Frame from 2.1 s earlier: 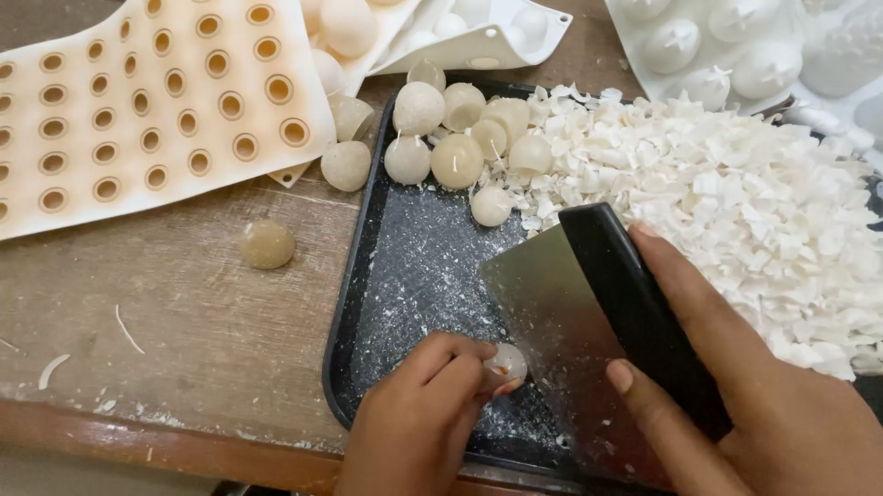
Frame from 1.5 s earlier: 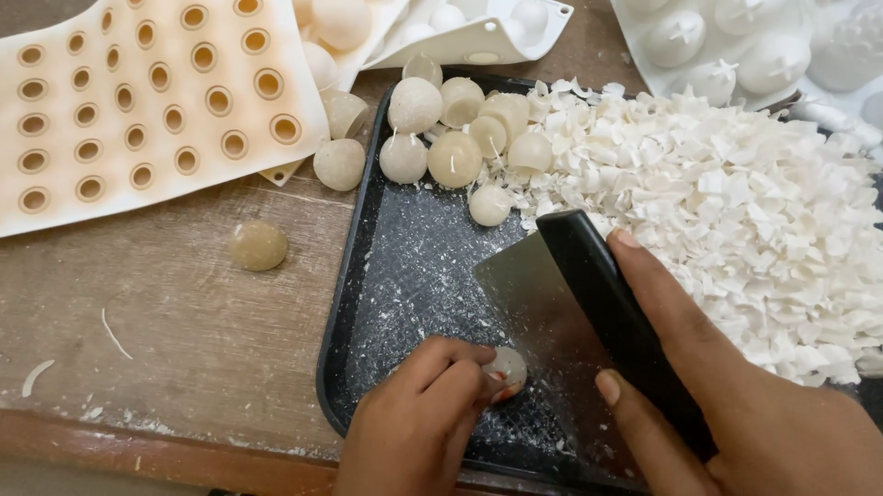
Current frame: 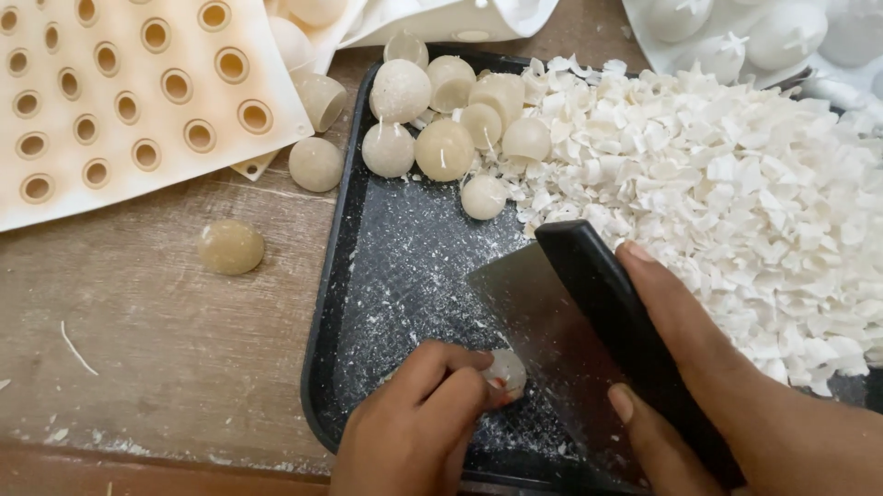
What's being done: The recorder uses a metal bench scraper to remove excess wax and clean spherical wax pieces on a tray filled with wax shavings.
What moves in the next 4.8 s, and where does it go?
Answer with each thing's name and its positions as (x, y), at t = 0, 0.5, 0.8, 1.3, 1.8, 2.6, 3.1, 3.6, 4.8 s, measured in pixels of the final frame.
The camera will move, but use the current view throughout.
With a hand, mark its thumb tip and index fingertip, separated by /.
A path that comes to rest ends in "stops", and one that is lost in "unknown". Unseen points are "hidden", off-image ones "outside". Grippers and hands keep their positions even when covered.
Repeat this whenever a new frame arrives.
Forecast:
metal bench scraper with black handle: (593, 351) (588, 354) (584, 355) (576, 358) (568, 360) (597, 358) (596, 356) (589, 354) (629, 348)

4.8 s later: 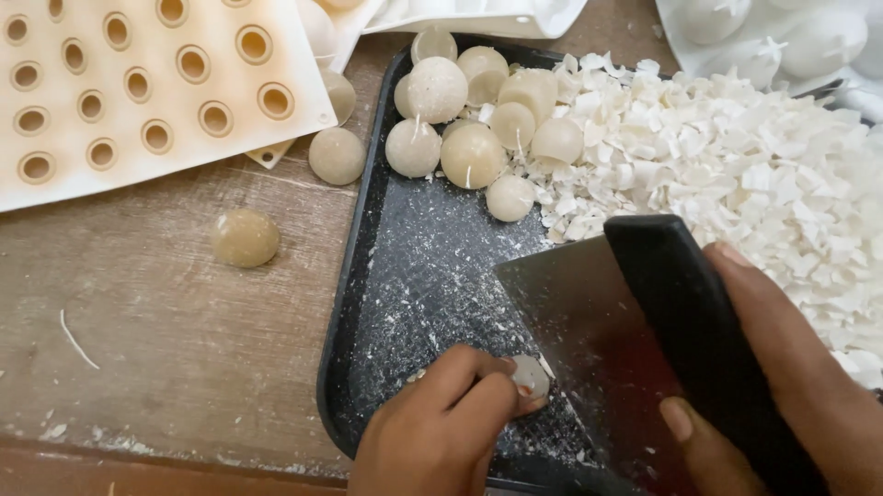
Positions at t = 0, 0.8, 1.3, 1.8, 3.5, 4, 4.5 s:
metal bench scraper with black handle: (648, 353) (619, 370) (608, 366) (590, 371) hidden hidden (636, 343)
left hand: (516, 408)/(509, 402) (503, 408)/(514, 405) (495, 413)/(511, 400) (533, 431)/(530, 419) (518, 425)/(518, 407) (521, 423)/(525, 401) (522, 416)/(522, 410)
right hand: (768, 371)/(795, 246) (650, 400)/(675, 280) (652, 403)/(661, 268) (636, 390)/(646, 260) unknown

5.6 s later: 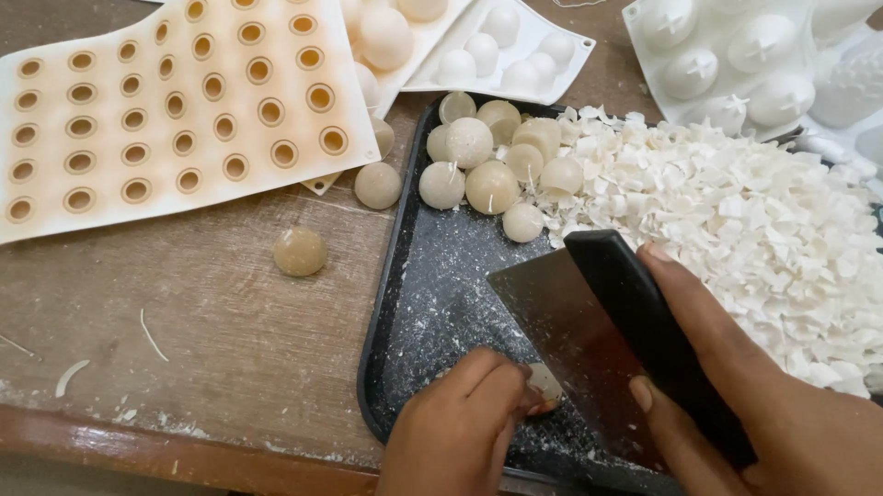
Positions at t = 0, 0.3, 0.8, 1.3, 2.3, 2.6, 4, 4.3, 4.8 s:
metal bench scraper with black handle: (617, 351) (613, 347) (607, 344) (619, 342) (618, 353) (615, 351) (670, 340) (632, 347) (634, 348)
right hand: (653, 393)/(658, 265) (649, 386)/(654, 267) (637, 365)/(636, 259) (646, 373)/(653, 266) (644, 387)/(663, 252) (643, 384)/(659, 250) (685, 370)/(743, 235) (657, 377)/(685, 249) (649, 374)/(675, 247)

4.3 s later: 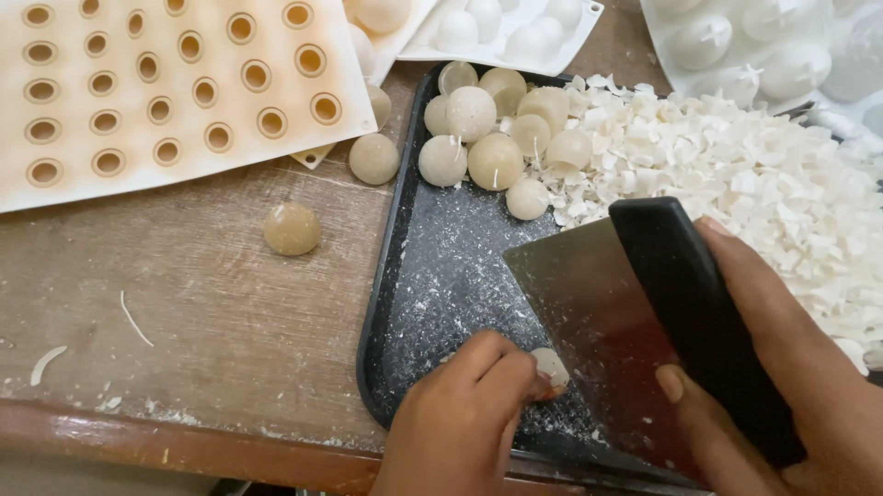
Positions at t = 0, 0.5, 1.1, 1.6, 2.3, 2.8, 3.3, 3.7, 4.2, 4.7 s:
metal bench scraper with black handle: (651, 336) (655, 337) (646, 336) (637, 332) (589, 329) (713, 323) (649, 345) stops
left hand: (516, 401)/(533, 384) (520, 399)/(533, 387) (523, 399)/(536, 389) (525, 396)/(535, 389) (542, 404)/(552, 384) (543, 399)/(544, 389) (521, 404)/(528, 389) (521, 404)/(526, 397) stops
right hand: (675, 367)/(713, 233) (669, 364)/(705, 231) (663, 366)/(694, 233) (664, 365)/(687, 231) (641, 366)/(644, 248) (711, 342)/(772, 213) (674, 385)/(716, 243) (668, 382)/(704, 238) stops

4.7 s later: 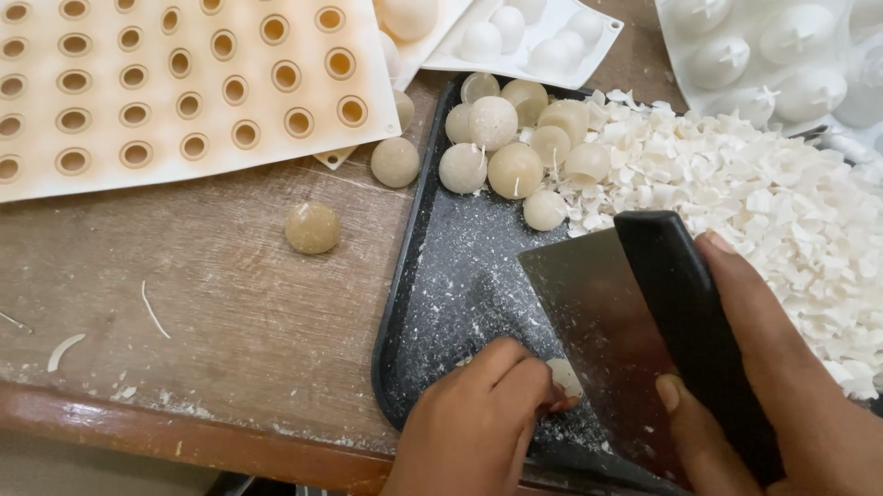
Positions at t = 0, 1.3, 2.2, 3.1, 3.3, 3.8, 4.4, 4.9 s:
metal bench scraper with black handle: (651, 344) (612, 331) (657, 333) (667, 359) (657, 357) (645, 345) (625, 334) (717, 350)
small translucent whitish wax ball: (563, 380) (567, 375) (576, 388) (576, 401) (571, 401) (572, 395) stops
left hand: (527, 404)/(538, 396) (546, 414)/(556, 389) (551, 409)/(555, 404) (542, 426)/(548, 417) (536, 426)/(541, 415) (537, 418)/(545, 410) (551, 407)/(559, 403) (547, 419)/(549, 409)
right hand: (675, 380)/(709, 245) (653, 384)/(662, 251) (677, 377)/(692, 250) (686, 396)/(738, 260) (683, 398)/(730, 257) (677, 386)/(711, 249) (655, 378)/(662, 265) (724, 374)/(811, 240)

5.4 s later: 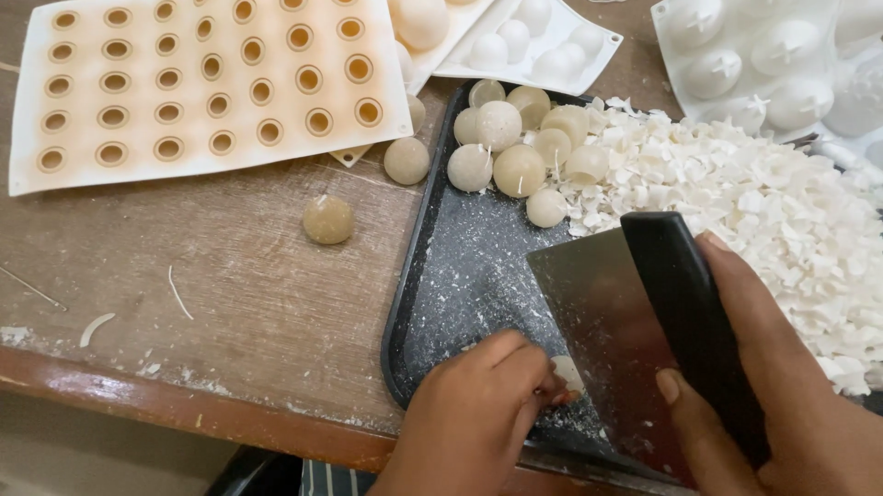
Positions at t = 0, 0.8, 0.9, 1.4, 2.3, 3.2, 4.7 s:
metal bench scraper with black handle: (648, 339) (646, 337) (648, 337) (643, 344) (630, 338) (623, 330) (656, 354)
left hand: (529, 399)/(538, 390) (534, 397)/(551, 390) (536, 395)/(552, 388) (537, 396)/(543, 390) (541, 407)/(560, 384) (553, 409)/(564, 385) (531, 395)/(536, 386)
right hand: (671, 380)/(710, 246) (664, 369)/(698, 246) (665, 369)/(702, 247) (666, 377)/(697, 250) (655, 371)/(678, 251) (650, 362)/(670, 245) (675, 387)/(714, 264)

